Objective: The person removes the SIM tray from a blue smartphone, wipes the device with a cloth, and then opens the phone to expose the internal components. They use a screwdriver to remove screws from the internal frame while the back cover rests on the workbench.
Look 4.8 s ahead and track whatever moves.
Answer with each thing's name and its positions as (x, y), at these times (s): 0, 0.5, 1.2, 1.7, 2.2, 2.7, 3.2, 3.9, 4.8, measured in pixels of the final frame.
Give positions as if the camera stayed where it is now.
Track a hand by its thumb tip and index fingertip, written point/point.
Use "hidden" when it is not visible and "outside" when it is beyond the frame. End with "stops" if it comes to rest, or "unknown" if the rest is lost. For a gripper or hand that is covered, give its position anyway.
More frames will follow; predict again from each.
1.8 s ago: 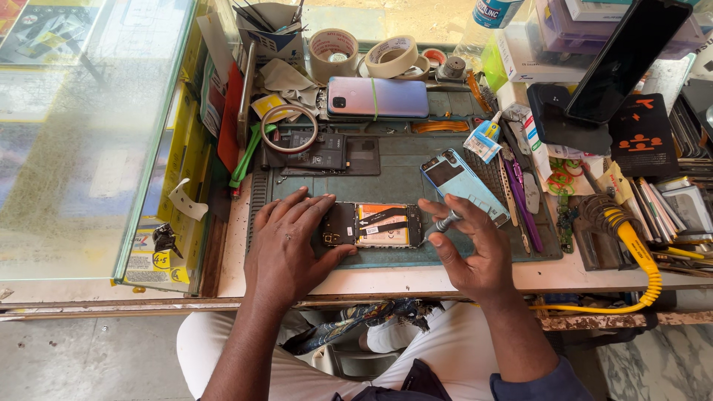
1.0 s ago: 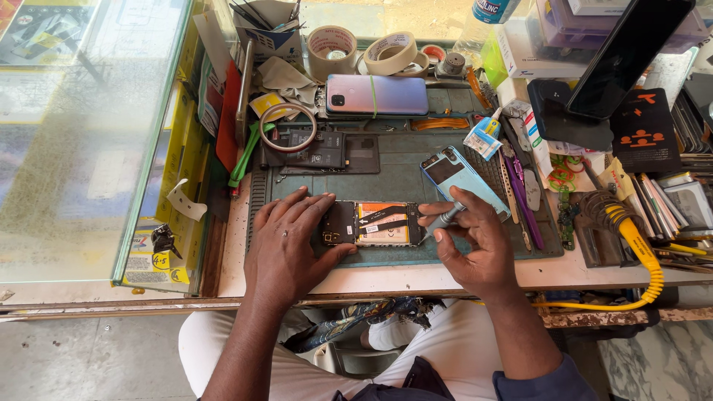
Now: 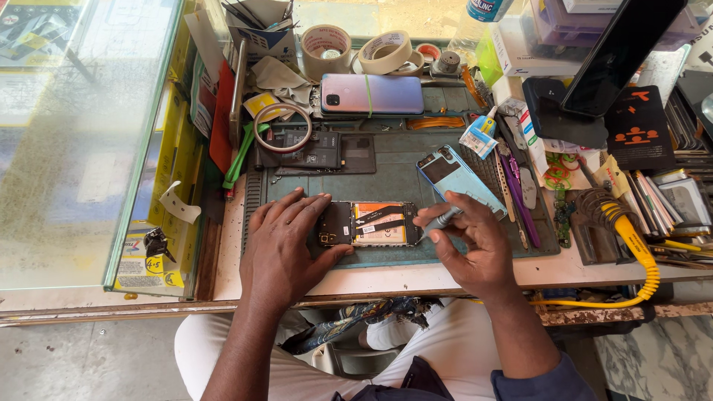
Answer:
right hand: (432, 235)/(446, 192) (433, 239)/(449, 195) (434, 236)/(452, 193) (438, 234)/(454, 189) (439, 234)/(453, 189) (434, 235)/(452, 190) (437, 236)/(456, 188) (437, 234)/(457, 185) (448, 233)/(475, 180)

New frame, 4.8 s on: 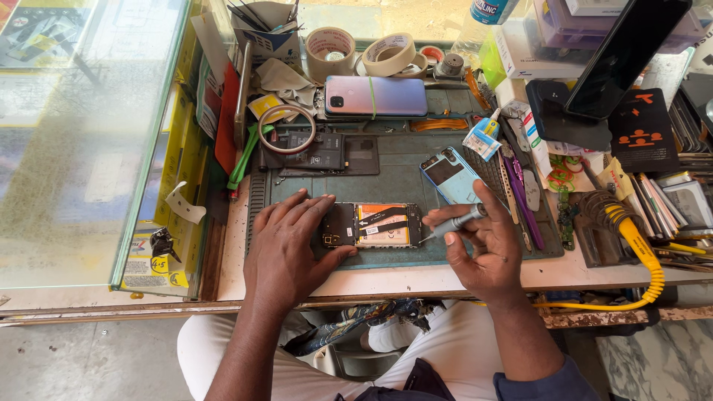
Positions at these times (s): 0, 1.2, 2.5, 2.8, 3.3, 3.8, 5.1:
small grey precision screwdriver: (453, 224) (521, 191) (648, 73) (651, 73) (674, 68) (466, 173) (451, 194)
right hand: (450, 234)/(477, 181) (514, 187)/(522, 182) (584, 66)/(656, 66) (588, 64)/(662, 62) (614, 55)/outside (456, 186)/(468, 137) (436, 206)/(458, 160)

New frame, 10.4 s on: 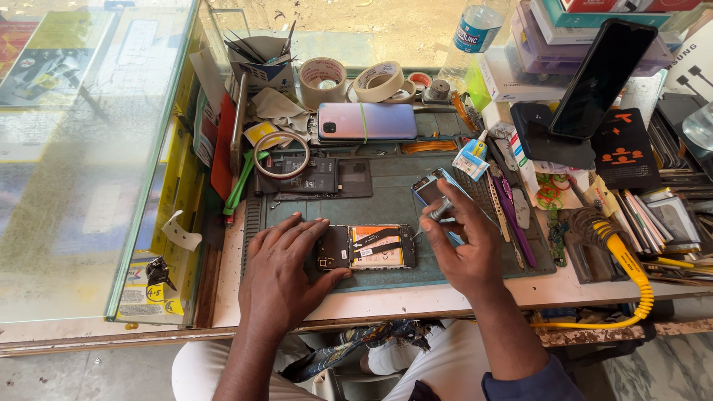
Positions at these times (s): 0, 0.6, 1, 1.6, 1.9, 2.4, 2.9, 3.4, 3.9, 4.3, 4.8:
small grey precision screwdriver: (435, 214) (435, 215) (432, 216) (434, 216) (435, 216) (436, 217) (437, 216) (439, 216) (498, 195) (517, 196) (506, 202)
left hand: (346, 275)/(320, 220) (345, 275)/(320, 222) (344, 275)/(320, 223) (345, 276)/(322, 221) (345, 277)/(321, 222) (346, 277)/(322, 220) (345, 276)/(320, 217) (338, 264)/(313, 214) (324, 252)/(308, 214) (329, 254)/(310, 215) (332, 257)/(312, 218)
right hand: (425, 224)/(442, 180) (429, 223)/(443, 179) (431, 224)/(440, 186) (428, 225)/(442, 183) (425, 226)/(443, 181) (426, 229)/(442, 183) (426, 229)/(441, 182) (432, 230)/(457, 177) (477, 197)/(501, 176) (504, 193)/(514, 189) (493, 195)/(504, 193)

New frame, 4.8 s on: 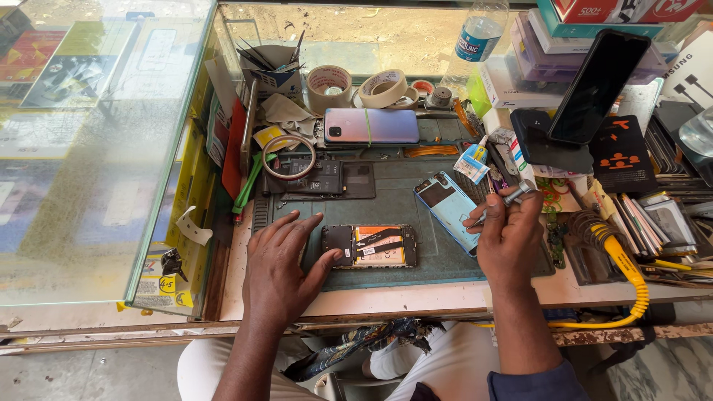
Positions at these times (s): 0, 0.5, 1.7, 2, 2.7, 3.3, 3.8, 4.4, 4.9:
small grey precision screwdriver: (504, 202) (504, 204) (566, 171) (617, 122) outside outside (408, 173) (416, 197) (418, 200)
small scuffed clear plastic tray: (592, 261) (592, 261) (561, 155) (566, 153) outside hidden hidden hidden hidden
right hand: (491, 195)/(502, 194) (492, 197)/(503, 195) (529, 175)/(557, 176) (520, 190)/(542, 183) outside outside (405, 191)/(403, 165) (411, 213)/(408, 166) (401, 215)/(410, 176)

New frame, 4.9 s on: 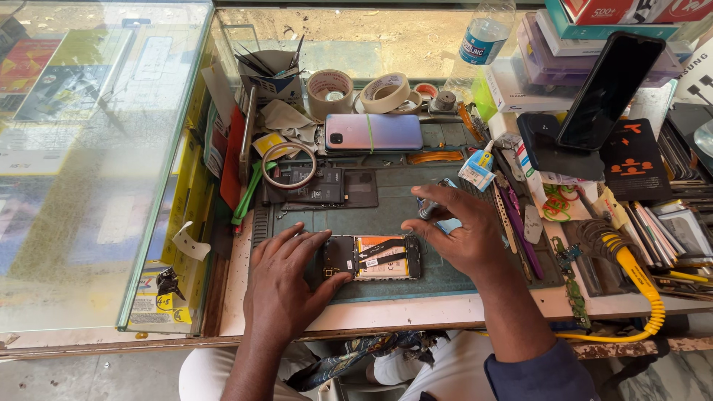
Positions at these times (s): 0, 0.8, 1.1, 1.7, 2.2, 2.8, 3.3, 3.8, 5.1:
right hand: (406, 227)/(416, 187) (412, 228)/(405, 193) (411, 223)/(412, 184) (413, 229)/(409, 187) (416, 226)/(409, 182) (423, 221)/(415, 176) (432, 218)/(419, 178) (435, 217)/(419, 178) (438, 219)/(417, 178)

